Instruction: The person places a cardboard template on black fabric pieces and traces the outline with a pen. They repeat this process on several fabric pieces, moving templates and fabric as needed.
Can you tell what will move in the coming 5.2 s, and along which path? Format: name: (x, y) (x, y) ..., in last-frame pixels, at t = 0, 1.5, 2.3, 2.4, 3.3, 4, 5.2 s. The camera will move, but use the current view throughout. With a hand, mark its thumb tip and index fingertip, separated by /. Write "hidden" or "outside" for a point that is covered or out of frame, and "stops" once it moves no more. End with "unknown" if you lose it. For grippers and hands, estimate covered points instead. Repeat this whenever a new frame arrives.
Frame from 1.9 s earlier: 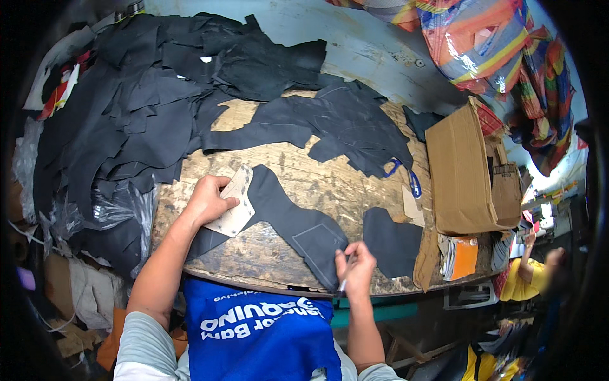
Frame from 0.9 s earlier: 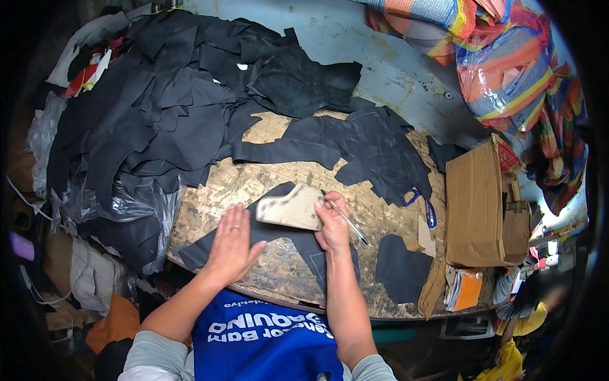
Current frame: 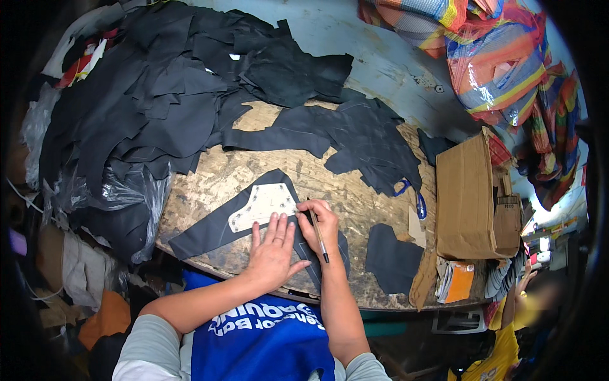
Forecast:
cardboard template, cream and brown: (265, 206) (257, 217) (264, 207) (265, 205) (267, 209) (235, 178) (306, 246)
marking pen: (318, 233) (275, 176) (309, 172) (314, 171) (217, 257) (296, 187) (339, 279)
left hand: (307, 264)/(288, 224) (306, 264)/(299, 232) (306, 261)/(291, 218) (301, 258)/(289, 220) (287, 197)/(281, 186) (237, 181)/(225, 159) (196, 164)/(194, 119)
right hand: (300, 214)/(301, 207) (256, 190)/(259, 190) (285, 176)/(289, 177) (290, 175)/(293, 177) (204, 250)/(210, 248) (272, 183)/(273, 190) (322, 256)/(329, 247)

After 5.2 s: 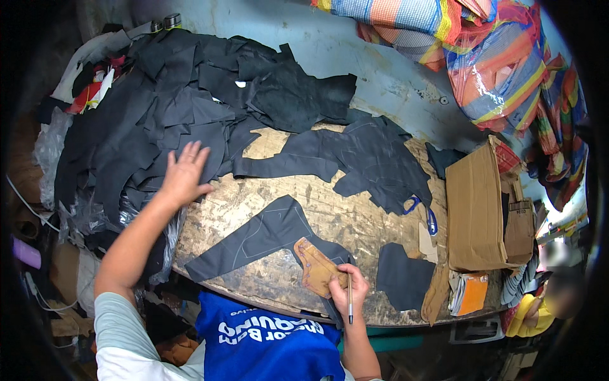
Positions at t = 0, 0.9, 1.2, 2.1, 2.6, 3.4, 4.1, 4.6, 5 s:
cardboard template, cream and brown: (318, 268) (320, 269) (320, 268) (343, 276) (402, 274) (416, 273) (435, 270) (416, 226) (357, 257)
marking pen: (350, 298) (353, 298) (353, 297) (383, 290) (441, 293) (455, 303) (476, 293) (460, 242) (392, 269)
long tapered black fabric piece: (195, 110) (210, 102) (259, 110) (262, 215) (302, 230) (332, 244) (310, 245) (307, 174) (253, 177)
left hand: (209, 191)/(205, 148) (200, 116)/(198, 103) (228, 126)/(234, 111) (207, 167)/(193, 148) (167, 145)/(155, 128) (256, 216)/(242, 156) (184, 211)/(175, 149) (190, 143)/(192, 88) (185, 152)/(194, 112)
right hand: (334, 276)/(340, 267) (335, 276)/(341, 268) (335, 275)/(342, 267) (351, 268)/(364, 264) (413, 270)/(427, 265) (429, 274)/(442, 269) (450, 272)/(467, 264) (429, 216)/(440, 211) (375, 252)/(384, 247)

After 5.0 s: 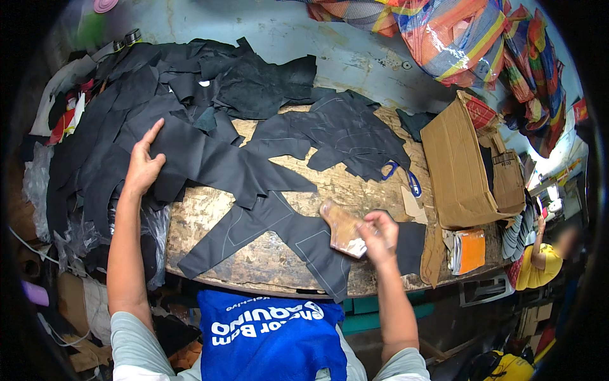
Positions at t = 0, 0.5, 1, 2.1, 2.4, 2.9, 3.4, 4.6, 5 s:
cardboard template, cream and brown: (344, 230) (342, 231) hidden (336, 224) (358, 221) (377, 220) (376, 213) (375, 219) (373, 219)
marking pen: (381, 235) (315, 236) (397, 232) (362, 253) (393, 249) (393, 253) (389, 255) stops
long tapered black fabric piece: (226, 167) (215, 149) (258, 154) (248, 234) (251, 229) (241, 214) (275, 232) (218, 87) (218, 87)
broad rounded black fabric piece: (143, 119) (143, 119) (143, 119) (143, 119) (143, 119) (143, 119) (143, 119) (157, 146) (190, 122)
left hand: (160, 156)/(163, 117) (126, 172)/(115, 63) (135, 180)/(113, 117) (288, 286)/(290, 255) (292, 259)/(293, 243) (282, 233)/(283, 210) (242, 196)/(236, 183) (142, 130)/(134, 120) (169, 106)/(175, 109)
right hand: (360, 221)/(369, 214) (318, 211)/(253, 193) (359, 194)/(377, 161) (347, 255)/(356, 233) (367, 238)/(376, 227) (379, 233)/(390, 229) (379, 237)/(388, 233) stops

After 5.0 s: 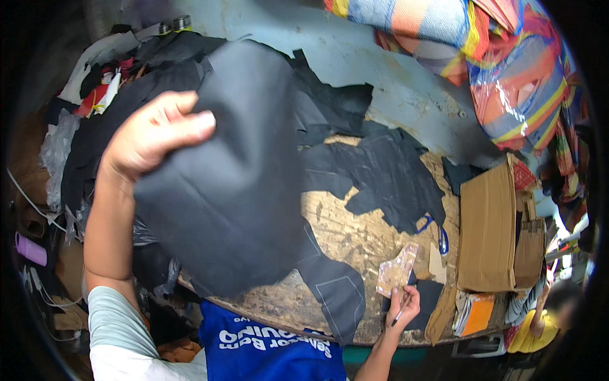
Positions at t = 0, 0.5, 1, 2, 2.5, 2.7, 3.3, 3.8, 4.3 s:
marking pen: (400, 311) (402, 310) (403, 310) (402, 307) (382, 307) (324, 309) (379, 310) (386, 318) (393, 316)
broad rounded black fabric piece: (233, 176) (265, 277) (301, 173) (305, 114) stops
wide wrinkled black fabric piece: hidden hidden hidden (248, 137) (283, 292) (279, 287) (316, 297) (322, 313) (325, 313)
thin beige strip: hidden hidden hidden (192, 257) (273, 338) (288, 343) (288, 343) hidden hidden
left hand: (208, 130)/(215, 133) (255, 216)/(259, 225) (278, 146)/(285, 124) (202, 157)/(197, 155) (275, 330)/(274, 309) (247, 280)/(231, 258) (243, 275)/(242, 247) (208, 312)/(205, 304) (278, 284)/(264, 267)
right hand: (395, 290)/(403, 289) (395, 288)/(403, 287) (397, 288)/(405, 287) (395, 286)/(404, 285) (371, 289)/(387, 284) (314, 294)/(328, 289) (364, 291)/(370, 289) (378, 309)/(383, 304) (380, 304)/(387, 302)

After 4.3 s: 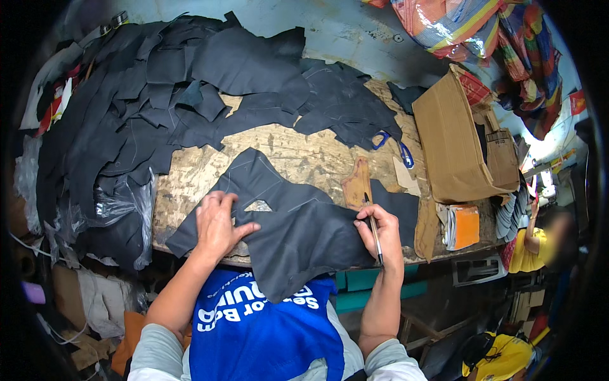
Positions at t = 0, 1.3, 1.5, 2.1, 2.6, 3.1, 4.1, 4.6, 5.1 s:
marking pen: (374, 231) (408, 233) (407, 234) (372, 270) (341, 243) (350, 247) (347, 251) (305, 242) (314, 242)
wide wrinkled black fabric piece: (303, 243) (290, 214) (284, 220) (279, 258) (266, 238) (256, 200) (213, 81) stops
small black fabric piece with traced outline: hidden hidden hidden hidden hidden hidden (271, 217) (263, 234) (273, 237)
left hand: (249, 225)/(231, 210) (204, 185)/(212, 179) (194, 191)/(198, 182) (219, 244)/(194, 208) (203, 225)/(206, 216) (203, 180)/(206, 166) (270, 266)/(263, 236) (257, 232)/(241, 204) (255, 241)/(241, 203)
right hand: (357, 222)/(363, 218) (386, 209)/(403, 209) (386, 214)/(404, 216) (347, 254)/(360, 249) (326, 230)/(337, 229) (333, 227)/(344, 227) (332, 227)/(339, 228) (291, 234)/(297, 226) (297, 237)/(302, 222)

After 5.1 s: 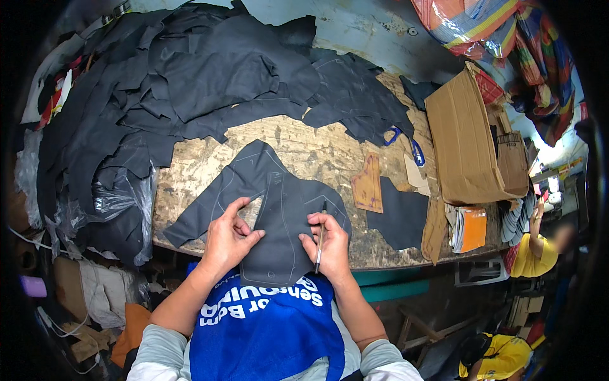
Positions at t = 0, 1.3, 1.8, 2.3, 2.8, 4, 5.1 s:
marking pen: (320, 240) (328, 244) (328, 247) (324, 250) (325, 246) (373, 235) (316, 226)
small black fabric piece with traced outline: (278, 233) (165, 369) (161, 376) hidden hidden hidden hidden
long curved black fabric piece: hidden hidden (136, 157) (148, 151) (207, 200) (271, 178) hidden
left hand: (259, 237)/(246, 197) (134, 370)/(129, 371) (120, 368)/(115, 370) (165, 164)/(169, 145) (244, 253)/(258, 231) (217, 153)/(201, 150) (110, 126)/(105, 110)
right hand: (303, 234)/(309, 219) (305, 233)/(311, 226) (304, 234)/(310, 228) (301, 241)/(308, 234) (301, 240)/(307, 230) (355, 218)/(365, 211) (296, 215)/(302, 214)

